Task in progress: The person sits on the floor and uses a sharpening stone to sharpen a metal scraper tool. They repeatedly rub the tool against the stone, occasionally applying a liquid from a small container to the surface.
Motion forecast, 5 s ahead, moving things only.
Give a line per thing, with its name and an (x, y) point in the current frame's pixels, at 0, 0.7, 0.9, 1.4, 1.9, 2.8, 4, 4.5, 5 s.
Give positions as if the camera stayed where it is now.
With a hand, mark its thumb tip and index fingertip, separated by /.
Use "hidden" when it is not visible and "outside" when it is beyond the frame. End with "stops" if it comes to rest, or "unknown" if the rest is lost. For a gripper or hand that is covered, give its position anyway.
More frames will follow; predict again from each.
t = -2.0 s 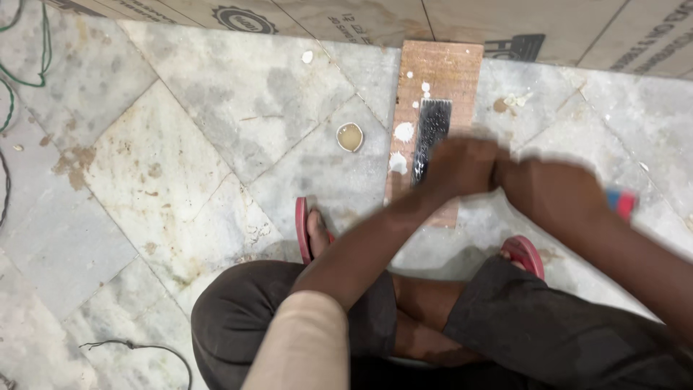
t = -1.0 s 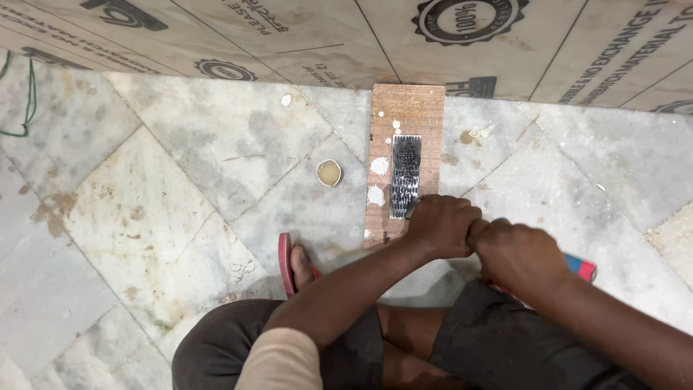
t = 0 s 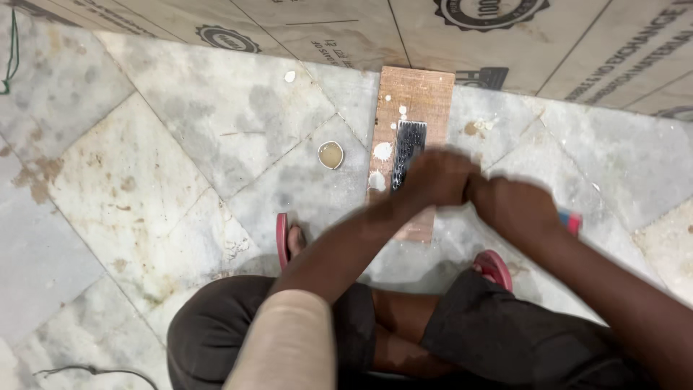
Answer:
metal chisel with blue and red handle: (494, 195) (490, 230) (492, 188) (496, 173) (496, 171) (503, 183) (504, 203) (505, 185) (508, 179)
left hand: (471, 187)/(474, 177) (466, 228)/(467, 217) (466, 187)/(464, 182) (468, 178)/(469, 167) (474, 167)/(471, 164) (479, 186)/(477, 179) (483, 197)/(487, 185) (482, 185)/(485, 178) (484, 177)/(483, 172)
right hand: (487, 198)/(490, 194) (478, 231)/(475, 221) (485, 195)/(486, 193) (491, 180)/(488, 177) (495, 180)/(493, 176) (499, 195)/(496, 191) (499, 208)/(497, 205) (502, 191)/(503, 189) (504, 185)/(503, 181)

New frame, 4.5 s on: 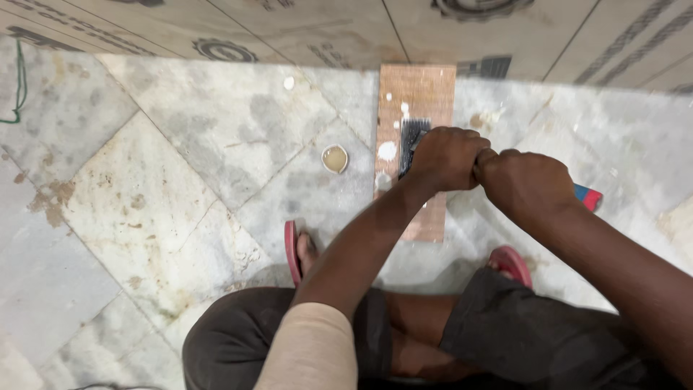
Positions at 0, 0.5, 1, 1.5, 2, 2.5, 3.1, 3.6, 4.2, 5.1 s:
metal chisel with blue and red handle: (504, 169) (507, 163) (507, 173) (506, 211) (508, 217) (512, 209) (511, 165) (509, 141) (483, 245) (480, 252)
left hand: (480, 170)/(483, 163) (482, 162)/(481, 157) (482, 172)/(479, 168) (480, 207)/(482, 195) (480, 215)/(481, 198) (489, 205)/(482, 196) (487, 163)/(486, 154) (491, 142)/(502, 118) (479, 240)/(465, 235) (478, 249)/(463, 262)
right hand: (501, 175)/(502, 173) (503, 169)/(501, 164) (502, 179)/(503, 174) (498, 219)/(493, 209) (501, 221)/(496, 206) (505, 216)/(503, 204) (503, 169)/(503, 169) (499, 143)/(510, 147) (502, 233)/(464, 253) (482, 229)/(455, 237)

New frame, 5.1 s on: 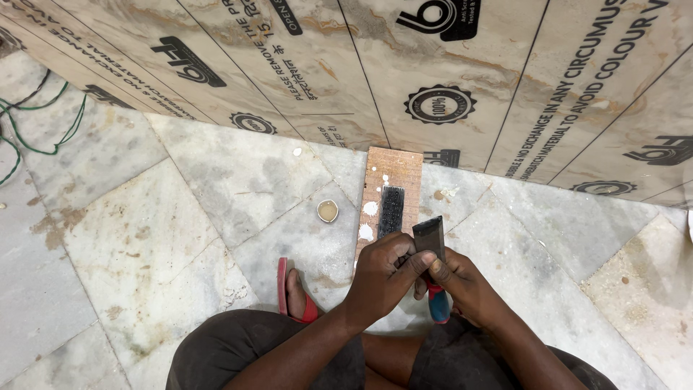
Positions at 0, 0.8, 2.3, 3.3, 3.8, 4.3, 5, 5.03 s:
metal chisel with blue and red handle: (433, 271) (448, 228) (465, 232) (471, 234) (442, 264) (437, 267) (438, 261) (438, 261)
left hand: (429, 256)/(420, 272) (405, 222)/(411, 219) (390, 214)/(389, 213) (395, 221)/(390, 218) (400, 223)/(409, 215) (399, 222)/(402, 222) (406, 222)/(401, 229) (397, 217)/(402, 226)
right hand: (435, 257)/(416, 269) (449, 198)/(432, 207) (448, 215)/(452, 234) (456, 220)/(457, 233) (434, 242)/(427, 244) (433, 248)/(428, 248) (424, 257)/(424, 251) (426, 256)/(424, 251)

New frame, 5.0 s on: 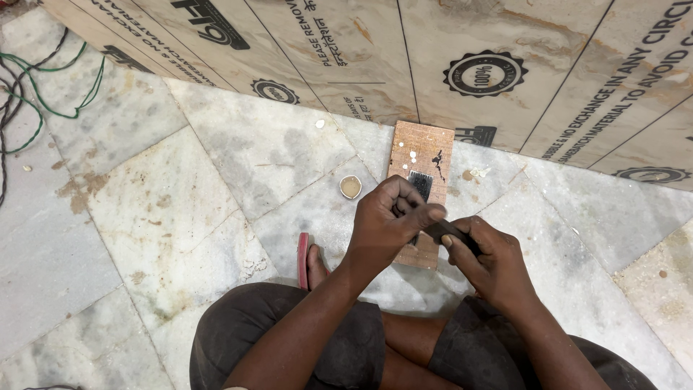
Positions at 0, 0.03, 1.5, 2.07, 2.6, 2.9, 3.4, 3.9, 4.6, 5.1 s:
metal chisel with blue and red handle: (463, 247) (463, 247) (474, 252) (484, 238) (482, 240) (479, 241) (477, 242) (480, 239) (487, 237) (487, 237)
left hand: (432, 203)/(424, 211) (423, 197)/(426, 207) (375, 180)/(428, 181) (383, 180)/(416, 181) (385, 239)/(366, 225) (378, 235)/(370, 228) (392, 216)/(382, 208) (451, 252)/(446, 254) (472, 258)/(470, 301) (468, 295)/(444, 303)
right hand: (447, 243)/(447, 235) (449, 241)/(447, 236) (474, 228)/(461, 224) (486, 217)/(476, 214) (480, 206)/(471, 207) (474, 206)/(468, 206) (481, 202)/(470, 205) (504, 201)/(493, 192) (495, 209)/(481, 205) (508, 204)/(505, 190)

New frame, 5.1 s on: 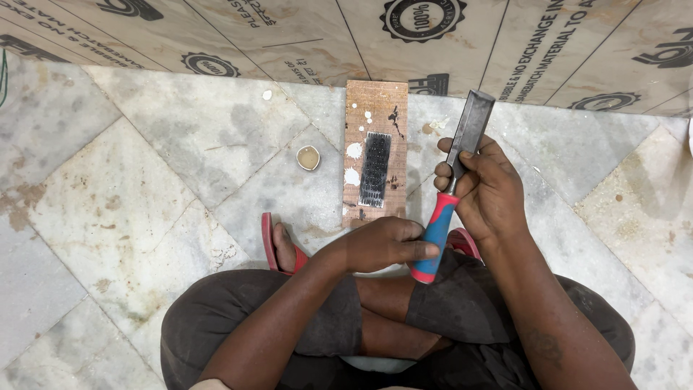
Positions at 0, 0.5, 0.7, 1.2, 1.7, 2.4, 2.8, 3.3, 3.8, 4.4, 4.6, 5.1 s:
metal chisel with blue and red handle: (450, 190) (437, 194) (437, 195) (433, 204) (419, 212) (416, 215) (423, 211) (419, 213) stops
left hand: (436, 251)/(416, 261) (430, 233)/(432, 208) (428, 234)/(432, 207) (419, 236)/(417, 206) (396, 189)/(394, 168) (382, 173)/(386, 176) (367, 163)/(378, 165) (362, 164)/(378, 165) (386, 186)/(386, 156) (386, 176)/(379, 150) (386, 175)/(377, 150) (376, 178)/(374, 148)
right hand: (468, 152)/(463, 139) (450, 180)/(450, 149) (451, 181)/(448, 146) (464, 172)/(446, 156) (423, 191)/(419, 190) (415, 195)/(414, 195) (424, 187)/(419, 188) (424, 195)/(405, 191) (427, 189)/(404, 186) (413, 190)/(396, 188) (412, 189)/(395, 185) (417, 186)/(400, 184)

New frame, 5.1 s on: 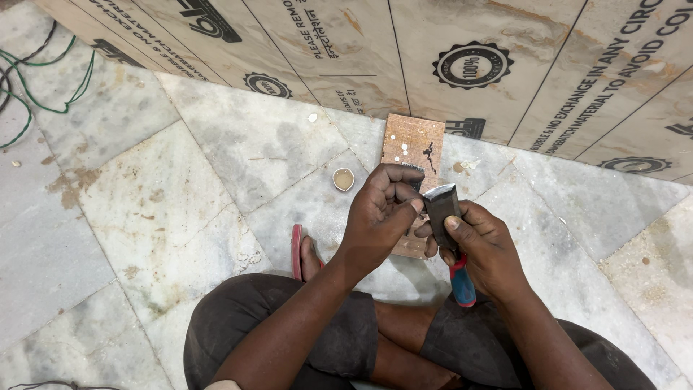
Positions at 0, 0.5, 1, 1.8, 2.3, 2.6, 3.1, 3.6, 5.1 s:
metal chisel with blue and red handle: (452, 247) (449, 248) (446, 246) (402, 165) (386, 167) (399, 183) (466, 218) (463, 233) (462, 239)
left hand: (416, 204)/(417, 177) (423, 206)/(420, 179) (420, 213)/(421, 181) (296, 110)/(294, 115) (306, 113)/(304, 112) (312, 118)/(309, 114) (373, 163)/(371, 160) (380, 199)/(388, 190) (386, 258)/(403, 223)
right hand: (451, 217)/(434, 214) (449, 220)/(430, 216) (448, 218)/(428, 215) (364, 186)/(360, 165) (361, 177)/(355, 168) (361, 192)/(360, 170) (422, 215)/(426, 188) (419, 221)/(427, 194) (408, 231)/(410, 215)

